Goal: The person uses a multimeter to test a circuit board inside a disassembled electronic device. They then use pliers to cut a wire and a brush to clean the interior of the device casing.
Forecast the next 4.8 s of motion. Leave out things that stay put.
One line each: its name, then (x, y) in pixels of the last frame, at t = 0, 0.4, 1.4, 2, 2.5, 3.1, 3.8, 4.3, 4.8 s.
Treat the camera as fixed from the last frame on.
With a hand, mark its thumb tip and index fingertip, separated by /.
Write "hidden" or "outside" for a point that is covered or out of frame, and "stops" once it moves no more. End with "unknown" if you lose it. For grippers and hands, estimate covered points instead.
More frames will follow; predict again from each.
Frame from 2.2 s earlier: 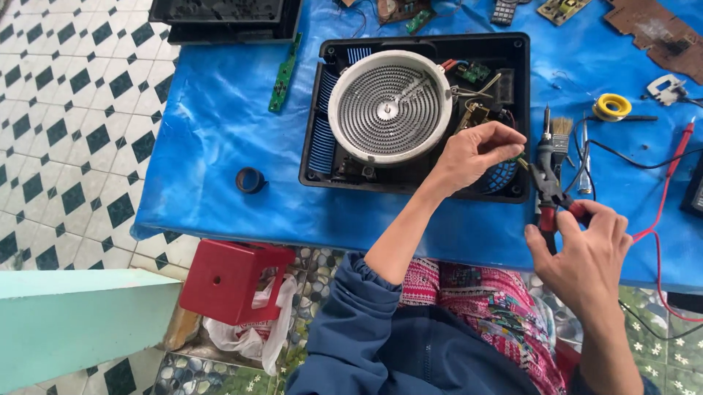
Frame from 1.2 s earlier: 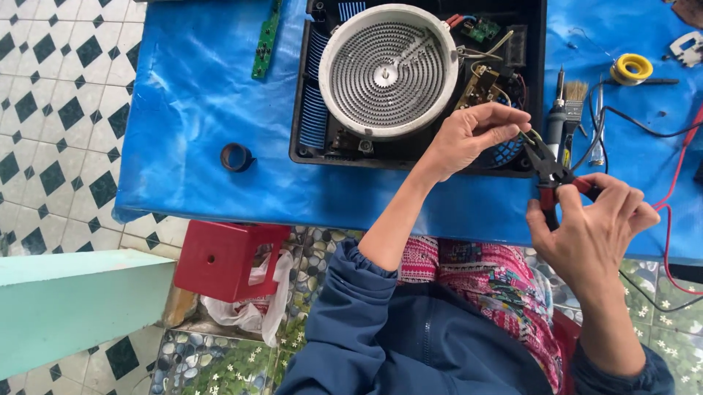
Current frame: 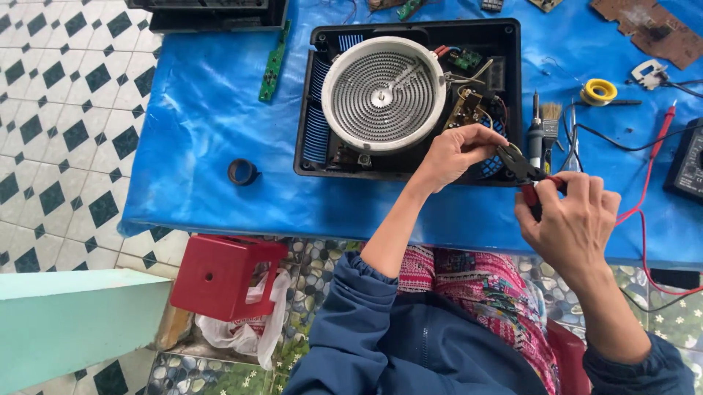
red and black pliers: (527, 176) (522, 178) (521, 195) (587, 196) (583, 138) (580, 132) stops
open black cooker casing with round heating coil: (410, 101) (410, 101) (410, 101) (410, 101) (410, 101) (415, 115) stops
pale yellow wire: (507, 147) (495, 145) (518, 163) (514, 169) (498, 156) stops
left hand: (498, 150)/(506, 142) (496, 151)/(497, 131) (484, 153)/(499, 138) (475, 143)/(489, 151) (388, 127)/(381, 117) (324, 118)/(308, 109) (323, 118)/(312, 110) stops
right hand: (522, 194)/(542, 195) (520, 187)/(535, 192) (491, 208)/(513, 206) (552, 201)/(553, 208) (560, 146)/(585, 153) (510, 165)/(518, 154) (538, 161)/(542, 148) (569, 88)/(582, 71) (544, 79)/(551, 71)

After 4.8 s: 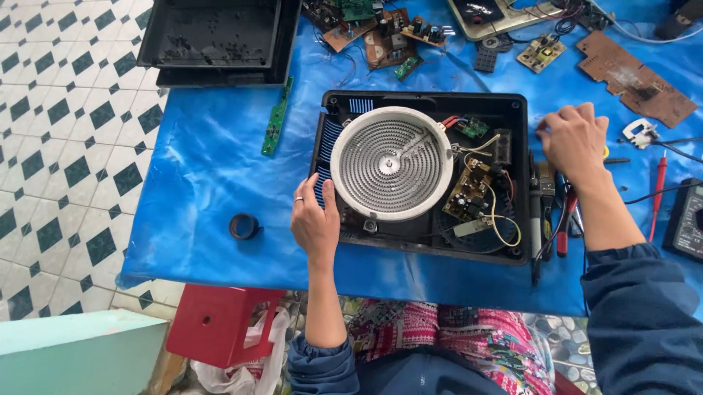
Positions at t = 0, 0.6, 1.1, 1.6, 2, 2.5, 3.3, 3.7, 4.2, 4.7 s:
black-handled paintbrush: (546, 189) (546, 189) (548, 189) (567, 169) (528, 179) (434, 237) (428, 242) (494, 224) (494, 232) (492, 224)
left hand: (328, 184)/(317, 176) (332, 183)/(318, 175) (332, 187)/(319, 178) (340, 189)/(319, 177) (377, 209)/(325, 173) (387, 223)/(326, 169) (387, 226)/(327, 172) (383, 223)/(326, 172) stops
right hand: (538, 135)/(544, 128) (683, 352)/(679, 335) (551, 217)/(554, 205) (554, 206)/(568, 192) (548, 220)/(537, 197) (444, 255)/(440, 234) (432, 253)/(432, 252) (498, 228)/(503, 227) (487, 242)/(495, 244) (486, 228)/(485, 230)

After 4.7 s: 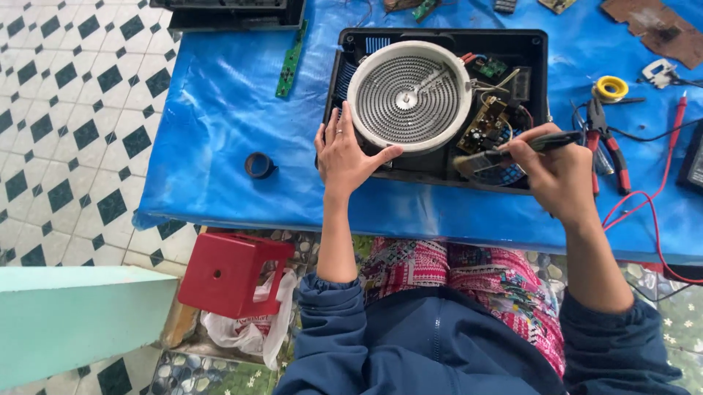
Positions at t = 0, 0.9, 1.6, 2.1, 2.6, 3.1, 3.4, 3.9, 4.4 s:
black-handled paintbrush: (511, 153) (506, 154) (500, 157) (493, 150) (548, 141) (533, 157) (526, 165) (533, 139) (531, 133)
right hand: (506, 147)/(506, 150) (494, 157)/(497, 156) (492, 142)/(501, 144) (477, 152)/(480, 152) (531, 146)/(540, 142) (519, 161)/(525, 158) (512, 171)/(513, 167) (520, 149)/(523, 145) (516, 138)/(525, 133)

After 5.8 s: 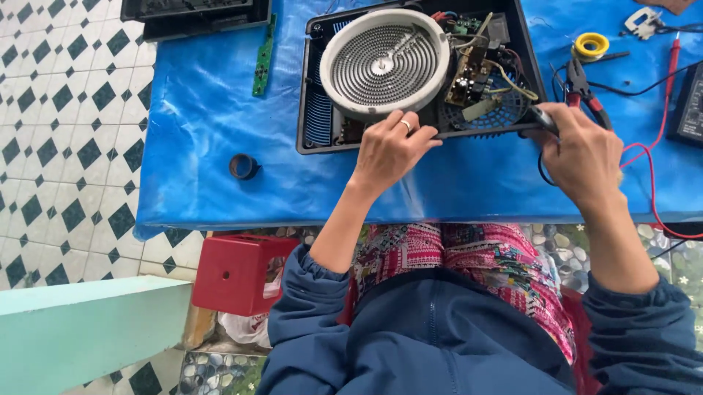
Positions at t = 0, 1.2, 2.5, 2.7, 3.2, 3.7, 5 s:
black-handled paintbrush: (546, 121) (479, 133) (506, 158) (493, 170) (534, 167) (527, 169) (551, 110)
open black cooker casing with round heating coil: (417, 72) (400, 89) (403, 96) stops
left hand: (439, 140)/(424, 137) (431, 174)/(416, 158) (339, 159)/(333, 151) (338, 161)/(336, 158) (334, 148)/(318, 131) (390, 153)/(349, 136) (384, 154)/(349, 142)
right hand: (531, 128)/(541, 109) (464, 138)/(470, 142) (507, 149)/(510, 153) (493, 162)/(498, 164) (540, 163)/(541, 159) (526, 164)/(528, 161) (562, 143)/(538, 114)

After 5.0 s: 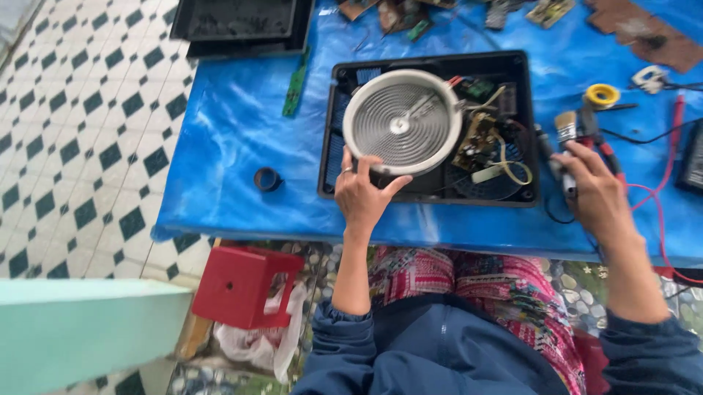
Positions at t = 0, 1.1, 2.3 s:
black-handled paintbrush: (569, 151) (554, 144) (554, 144)
pale yellow wire: (514, 171) (514, 171) (503, 142)
left hand: (409, 178)/(376, 164) (357, 156)/(360, 150) (369, 163)/(367, 154)
right hand: (577, 183)/(555, 154) (461, 180)/(461, 171) (528, 163)/(527, 150)

